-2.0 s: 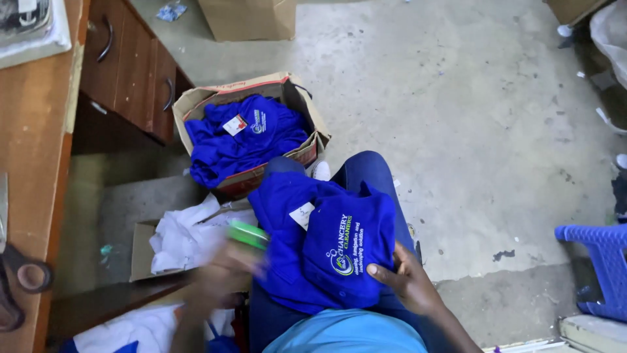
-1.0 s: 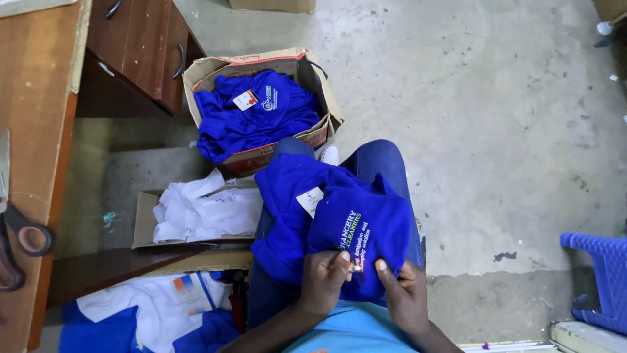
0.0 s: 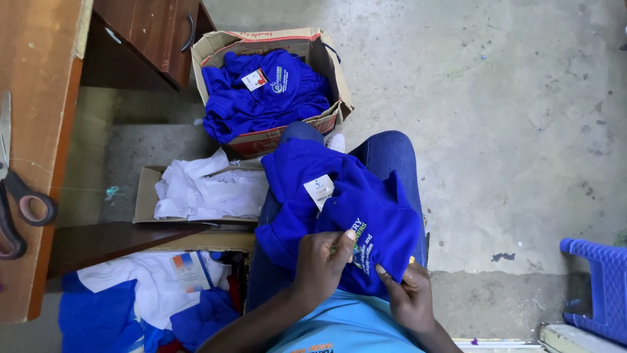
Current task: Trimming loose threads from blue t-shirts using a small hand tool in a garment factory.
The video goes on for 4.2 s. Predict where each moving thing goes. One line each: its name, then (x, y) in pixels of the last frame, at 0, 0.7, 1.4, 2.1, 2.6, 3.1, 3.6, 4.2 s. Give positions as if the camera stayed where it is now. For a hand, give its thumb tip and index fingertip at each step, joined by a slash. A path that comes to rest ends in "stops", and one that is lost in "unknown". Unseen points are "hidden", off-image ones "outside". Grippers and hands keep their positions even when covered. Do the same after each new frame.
green lighter: hidden hidden hidden (343, 240) (349, 239) (351, 237) (353, 242) (353, 248)
left hand: (352, 231)/(347, 262) (350, 222)/(331, 250) (349, 215)/(330, 245) (359, 229)/(341, 251) (363, 230)/(344, 252) (367, 227)/(347, 249) (369, 233)/(349, 254) (367, 239)/(347, 258)
right hand: (379, 268)/(403, 292) (382, 272)/(390, 283) (391, 263)/(390, 245) (400, 250)/(392, 234) (402, 249)/(396, 234) (403, 249)/(398, 235) stops

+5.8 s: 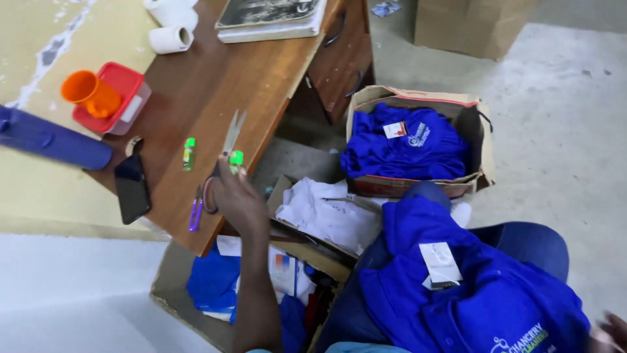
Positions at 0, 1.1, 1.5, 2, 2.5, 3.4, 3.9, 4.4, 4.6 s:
blue t-shirt with white tag: (465, 289) (453, 278) (466, 254) (485, 267) (485, 267) hidden hidden hidden hidden
blue t-shirt with red-and-white tag: (407, 142) (407, 142) (413, 134) (426, 142) (468, 249) (479, 302) (488, 308) stops
green lighter: (235, 163) (206, 161) (206, 161) (206, 161) (206, 161) hidden hidden hidden hidden
purple thread snips: (197, 210) (311, 178) (334, 180) (363, 182) (388, 223) (471, 352) outside stops
left hand: (239, 171)/(222, 157) (307, 185)/(314, 182) (387, 155)/(384, 141) (384, 201)/(379, 183) (360, 285)/(367, 285) outside/(482, 328) outside/(495, 352) outside outside
right hand: (551, 329)/(556, 314) (404, 271)/(413, 255) (420, 258)/(420, 249) (507, 221)/(478, 216) (520, 295)/(525, 269) outside/(525, 329) outside/(550, 337) outside/(539, 339) outside/(537, 339)

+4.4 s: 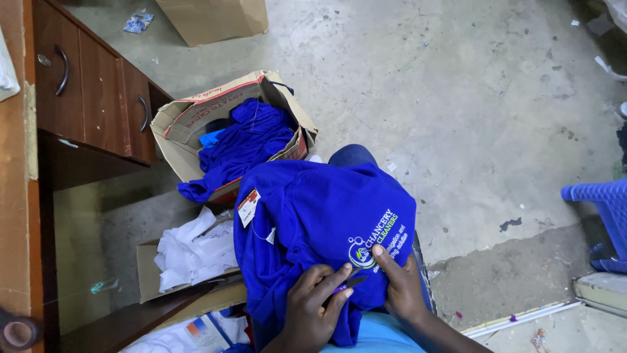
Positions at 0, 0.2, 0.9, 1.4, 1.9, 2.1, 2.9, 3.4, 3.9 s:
left hand: (349, 288)/(348, 265) (349, 287)/(350, 266) (341, 286)/(345, 263) (340, 285)/(346, 261) (343, 285)/(343, 262) (343, 280)/(345, 263) (343, 285)/(343, 265) (340, 284)/(335, 256) (338, 284)/(335, 256)
right hand: (375, 246)/(370, 230) (372, 247)/(368, 231) (369, 256)/(371, 235) (368, 256)/(371, 235) (370, 253)/(371, 234) (367, 258)/(371, 237) (371, 254)/(372, 233) (382, 267)/(383, 241) (380, 252)/(379, 228)

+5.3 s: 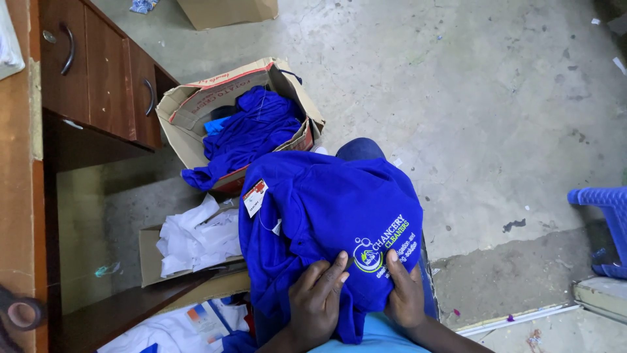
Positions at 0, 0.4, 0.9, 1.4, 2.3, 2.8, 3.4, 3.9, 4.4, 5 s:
left hand: (344, 274)/(343, 254) (361, 287)/(356, 262) (363, 288)/(357, 262) (365, 289)/(360, 264) (368, 293)/(363, 267) (369, 295)/(362, 267) (364, 291)/(358, 267) (361, 288)/(353, 264) (361, 290)/(359, 266) (358, 292)/(356, 266)
right hand: (393, 252)/(388, 231) (407, 256)/(392, 226) (401, 251)/(386, 229) (400, 252)/(388, 230) (401, 255)/(380, 234) (400, 256)/(379, 238) (395, 260)/(386, 238) (394, 253)/(382, 231) (392, 254)/(380, 241) (395, 252)/(380, 237)

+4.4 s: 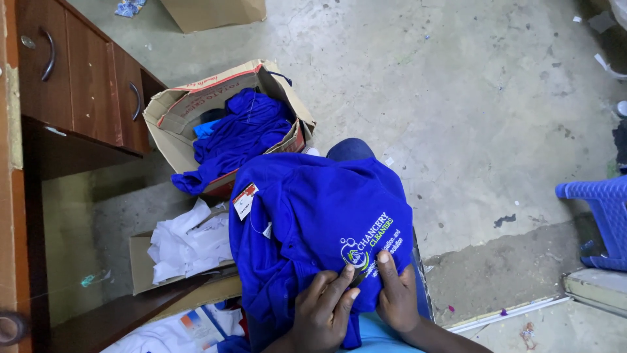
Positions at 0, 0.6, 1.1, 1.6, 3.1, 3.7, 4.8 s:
right hand: (383, 255)/(371, 241) (386, 252)/(371, 237) (383, 254)/(369, 237) (386, 254)/(373, 235) (387, 256)/(377, 230) stops

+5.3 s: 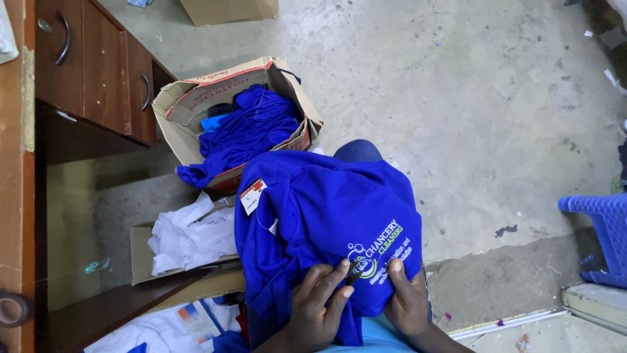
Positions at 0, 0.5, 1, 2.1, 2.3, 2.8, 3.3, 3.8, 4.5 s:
purple thread snips: (350, 278) (350, 278) (351, 276) (347, 277) (344, 278) (329, 277) (345, 271) (345, 273) (339, 267)
left hand: (348, 288)/(346, 261) (350, 288)/(346, 261) (351, 286)/(348, 260) (345, 284)/(346, 261) (342, 284)/(347, 261) (333, 280)/(337, 258) (346, 279)/(343, 262) (345, 277)/(345, 261) (338, 282)/(337, 253)

